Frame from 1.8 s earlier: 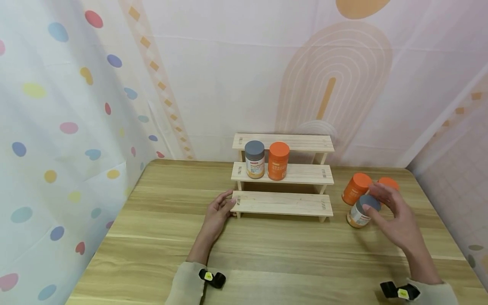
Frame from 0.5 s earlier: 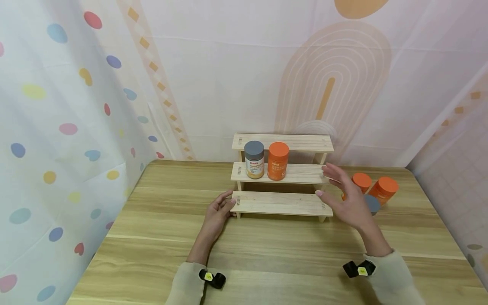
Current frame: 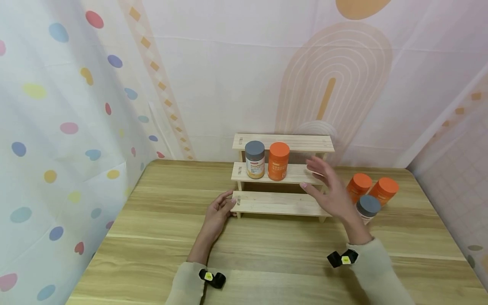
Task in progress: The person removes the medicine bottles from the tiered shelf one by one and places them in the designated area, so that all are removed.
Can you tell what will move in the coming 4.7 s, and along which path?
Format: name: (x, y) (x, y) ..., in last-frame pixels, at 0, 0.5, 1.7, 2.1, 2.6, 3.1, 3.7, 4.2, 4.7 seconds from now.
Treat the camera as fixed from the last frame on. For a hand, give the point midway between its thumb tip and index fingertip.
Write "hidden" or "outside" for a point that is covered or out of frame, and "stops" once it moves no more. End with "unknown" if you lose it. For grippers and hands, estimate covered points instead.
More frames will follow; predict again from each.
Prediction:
orange medicine bottle: (278, 161) (278, 161) (278, 161) (278, 163) (283, 169) (293, 174) (309, 178) (324, 181) (344, 181)
right hand: (294, 170) (282, 164) (264, 152) (263, 154) (270, 158) (279, 165) (297, 168) (313, 172) (334, 173)

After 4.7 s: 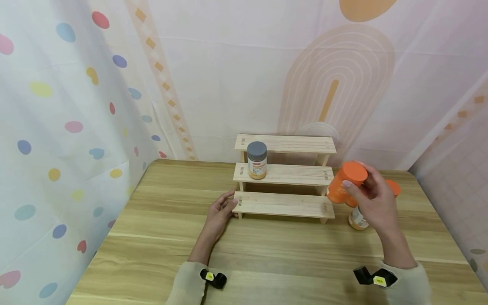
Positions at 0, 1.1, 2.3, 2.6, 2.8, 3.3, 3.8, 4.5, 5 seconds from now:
orange medicine bottle: (346, 182) (380, 187) (410, 200) (406, 204) (403, 208) (393, 216) stops
right hand: (337, 174) (370, 180) (401, 189) (396, 194) (392, 199) (382, 207) (383, 205) (382, 196) (371, 191)

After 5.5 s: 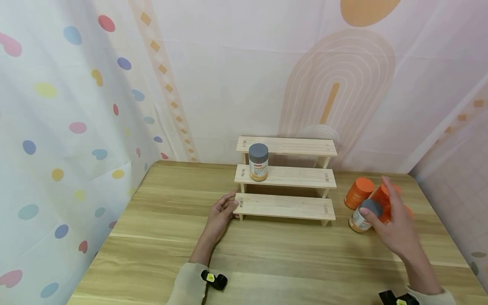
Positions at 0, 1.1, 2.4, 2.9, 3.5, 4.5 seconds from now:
right hand: (359, 191) (324, 181) (291, 174) (281, 170) (263, 164) (247, 155)

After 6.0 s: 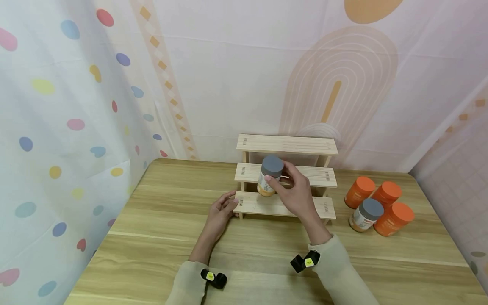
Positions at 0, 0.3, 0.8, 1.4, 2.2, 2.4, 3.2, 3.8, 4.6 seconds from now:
white medicine bottle with gray cap: (270, 176) (276, 179) (293, 183) (310, 188) (335, 198) (343, 202) (364, 222) (372, 234) (376, 241)
right hand: (258, 169) (265, 172) (281, 176) (301, 182) (325, 192) (332, 196) (353, 217) (361, 228) (365, 235)

